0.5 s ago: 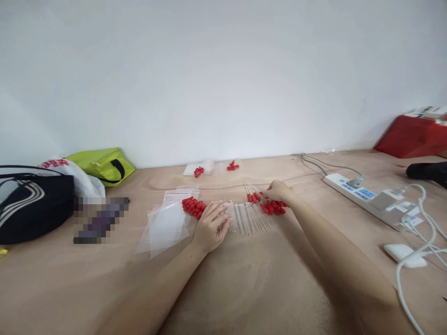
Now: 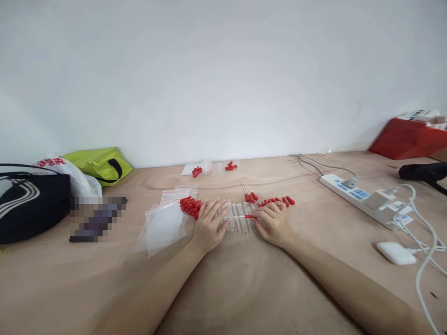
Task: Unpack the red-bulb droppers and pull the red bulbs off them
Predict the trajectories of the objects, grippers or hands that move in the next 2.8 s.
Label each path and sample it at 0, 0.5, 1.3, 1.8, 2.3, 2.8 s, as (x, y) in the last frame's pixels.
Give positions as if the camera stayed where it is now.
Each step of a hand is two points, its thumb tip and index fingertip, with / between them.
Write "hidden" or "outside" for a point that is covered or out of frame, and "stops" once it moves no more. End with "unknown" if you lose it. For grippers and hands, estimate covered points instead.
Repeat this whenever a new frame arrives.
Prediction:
red rubber dropper bulb: (250, 217) (243, 222) (245, 227) (273, 190) (282, 192) (285, 200)
clear glass dropper tube: (237, 217) (233, 223) (235, 227) (228, 201) (241, 207) hidden
left hand: (228, 219)/(232, 207) (232, 222)/(235, 222) (231, 226)/(236, 227) (220, 212)/(228, 201) (241, 214)/(246, 214) (259, 230)/(253, 217)
right hand: (256, 219)/(253, 219) (245, 221)/(241, 218) (249, 228)/(245, 230) (275, 194)/(270, 191) (282, 194)/(283, 196) (275, 200)/(279, 203)

